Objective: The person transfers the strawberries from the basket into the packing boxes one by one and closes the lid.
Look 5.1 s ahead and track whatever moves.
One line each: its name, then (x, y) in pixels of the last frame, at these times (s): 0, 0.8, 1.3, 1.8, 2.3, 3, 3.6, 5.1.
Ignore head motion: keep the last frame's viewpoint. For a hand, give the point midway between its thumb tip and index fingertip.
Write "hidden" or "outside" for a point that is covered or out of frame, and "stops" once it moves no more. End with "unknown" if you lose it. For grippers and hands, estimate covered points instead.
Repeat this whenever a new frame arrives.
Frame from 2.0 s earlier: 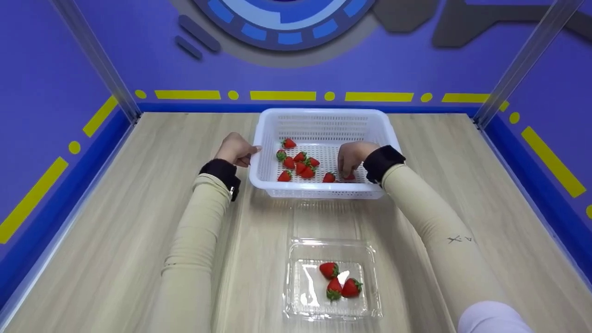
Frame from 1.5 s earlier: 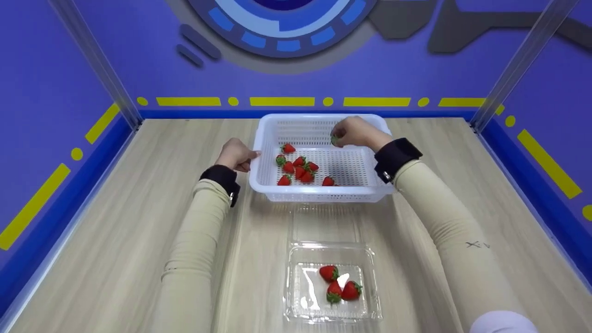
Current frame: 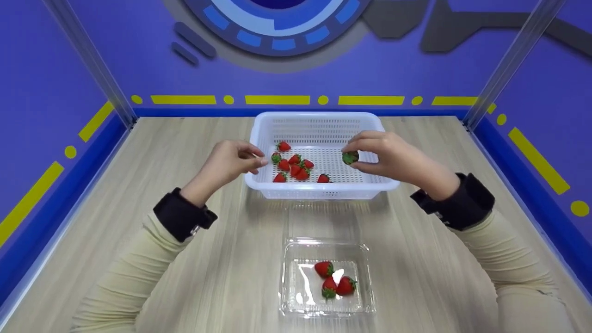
red strawberry: (351, 156) (347, 248) (347, 267) (344, 273) (342, 275) (345, 269) stops
left hand: (268, 164) (280, 232) (284, 255) (289, 262) (290, 264) (290, 263) (262, 189) (255, 153)
right hand: (351, 164) (347, 255) (347, 272) (350, 273) (350, 273) (350, 268) (348, 190) (326, 151)

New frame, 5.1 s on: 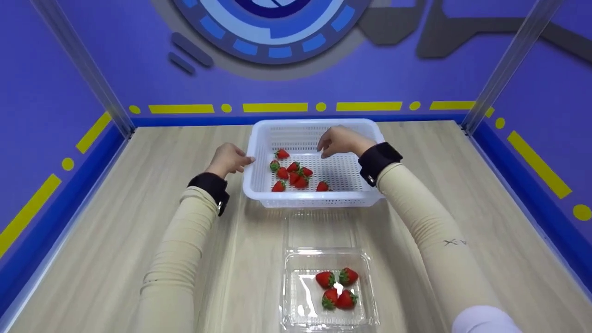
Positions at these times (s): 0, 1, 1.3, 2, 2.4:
red strawberry: (323, 187) (321, 187) (322, 187) (324, 153) (335, 144)
left hand: (253, 162) (255, 167) (255, 167) (254, 156) (262, 144)
right hand: (325, 159) (325, 193) (325, 192) (329, 159) (339, 150)

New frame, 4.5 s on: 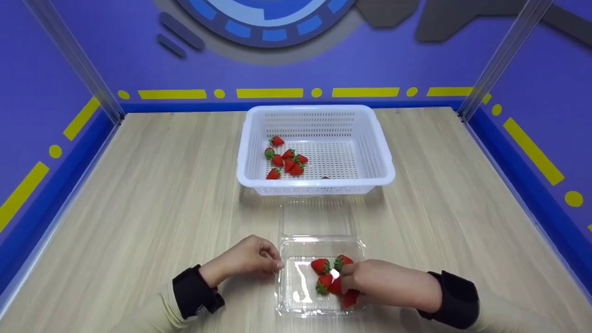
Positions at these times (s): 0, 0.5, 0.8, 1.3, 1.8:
left hand: (284, 269) (284, 270) (283, 269) (254, 195) unknown
right hand: (354, 303) (355, 298) (358, 297) (354, 226) unknown

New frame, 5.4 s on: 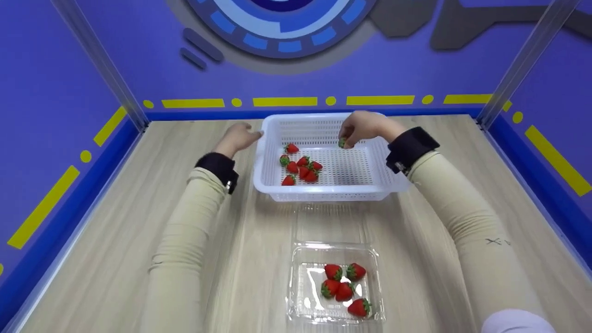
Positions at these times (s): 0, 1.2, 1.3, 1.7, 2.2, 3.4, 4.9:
red strawberry: (344, 142) (366, 259) (365, 267) (363, 288) (362, 288) (358, 280) (358, 280)
left hand: (261, 135) (288, 244) (289, 249) (296, 270) (298, 277) (281, 249) (257, 148)
right hand: (348, 148) (366, 268) (365, 275) (364, 292) (366, 288) (362, 276) (324, 148)

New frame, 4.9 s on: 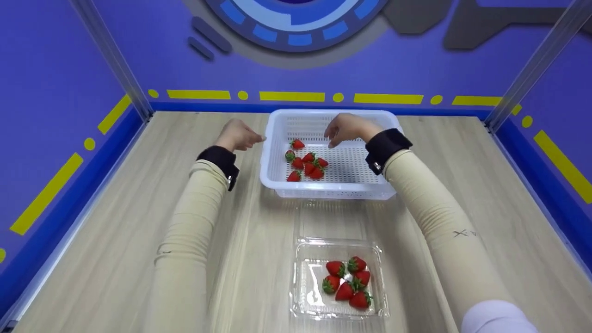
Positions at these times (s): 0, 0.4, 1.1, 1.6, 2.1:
left hand: (263, 143) (268, 153) stops
right hand: (330, 146) (330, 160) (325, 169) (325, 165) unknown

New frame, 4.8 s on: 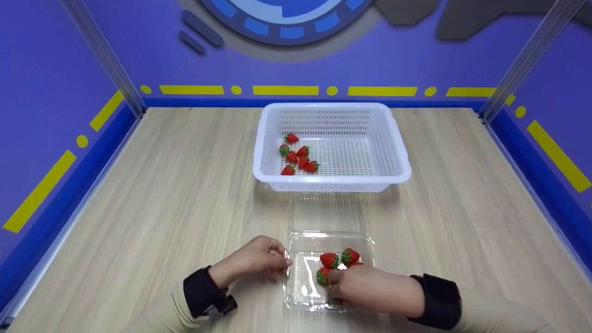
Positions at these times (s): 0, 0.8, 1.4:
left hand: (292, 267) (286, 233) (268, 140)
right hand: (343, 301) (339, 280) (322, 141)

